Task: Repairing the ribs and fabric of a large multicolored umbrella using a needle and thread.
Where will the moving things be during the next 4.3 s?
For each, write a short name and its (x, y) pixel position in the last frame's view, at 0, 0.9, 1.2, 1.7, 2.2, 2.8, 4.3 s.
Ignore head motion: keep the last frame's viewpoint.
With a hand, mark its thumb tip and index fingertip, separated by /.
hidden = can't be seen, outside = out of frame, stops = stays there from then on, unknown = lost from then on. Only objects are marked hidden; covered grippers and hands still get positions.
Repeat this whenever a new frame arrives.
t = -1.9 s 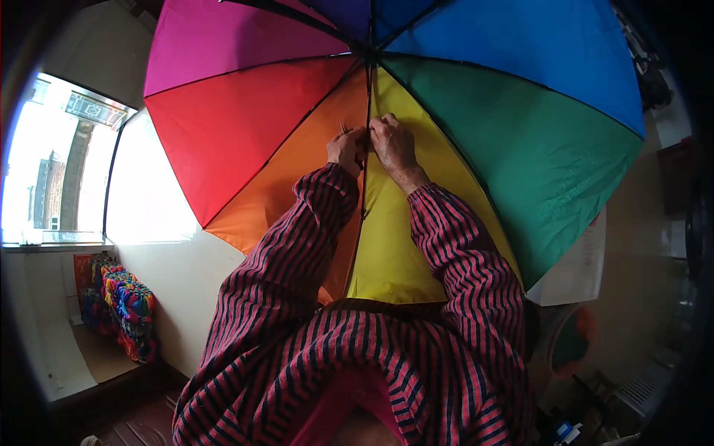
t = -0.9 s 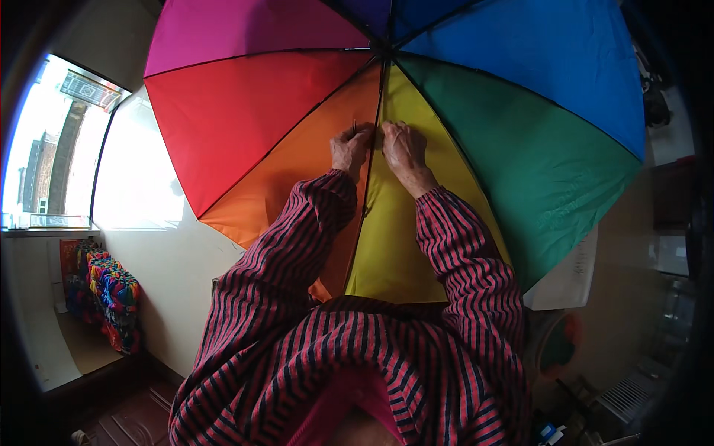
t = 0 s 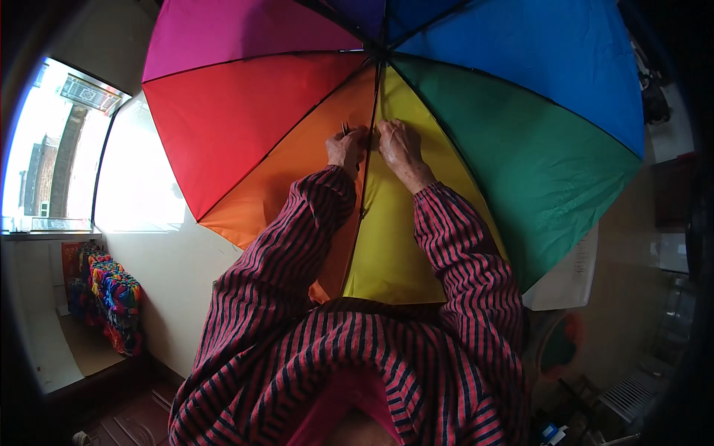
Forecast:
sewing needle with thread: (377, 127) (376, 126) (372, 128) (374, 128) (437, 131) (381, 133) (323, 112)
left hand: (360, 129)/(365, 130) (361, 124)/(363, 131) (356, 123)/(360, 130) (366, 125)/(368, 130) (371, 137)/(367, 132) (375, 138)/(377, 137) (363, 124)/(361, 116)
right hand: (386, 132)/(385, 131) (380, 128)/(384, 122) (377, 128)/(379, 126) (384, 127)/(386, 125) (440, 114)/(440, 120) (387, 134)/(388, 135) (325, 114)/(338, 115)

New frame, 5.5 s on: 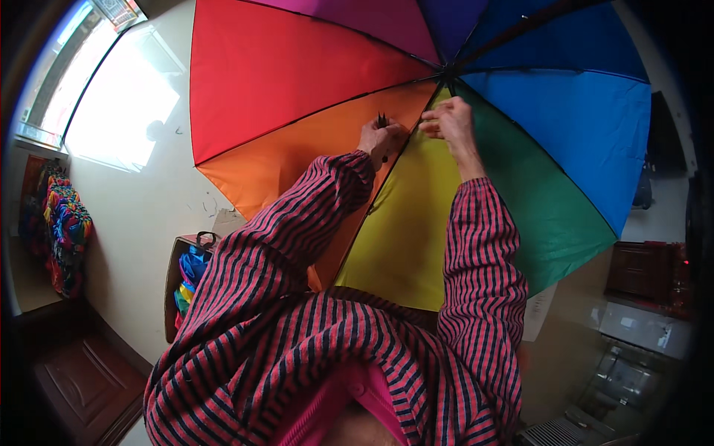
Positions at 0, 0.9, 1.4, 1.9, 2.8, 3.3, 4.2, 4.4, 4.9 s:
rainbow umbrella: (424, 103) (418, 96) (426, 98) (432, 98) (456, 99) (447, 104) (472, 158) (471, 144) (463, 128)
sewing needle with thread: (423, 120) (412, 113) (416, 123) (421, 127) (351, 87) (286, 135) (497, 219) (499, 220) (513, 217)
small black thread snips: (383, 125) (396, 138) (381, 117) (387, 122) hidden hidden (388, 128) (391, 137) (398, 160)
left hand: (398, 126)/(397, 129) (402, 143)/(404, 130) (400, 114)/(403, 120) (405, 120)/(405, 125) (417, 133)/(409, 123) (413, 131)/(411, 126) (393, 140)/(385, 127) (405, 201)/(395, 183) (403, 200)/(398, 187)
right hand: (436, 108)/(435, 107) (426, 80)/(423, 84) (422, 117)/(422, 117) (421, 119)/(423, 122) (351, 103)/(355, 97) (306, 157)/(305, 144) (500, 215)/(498, 215) (505, 211)/(503, 210) (526, 207)/(525, 203)

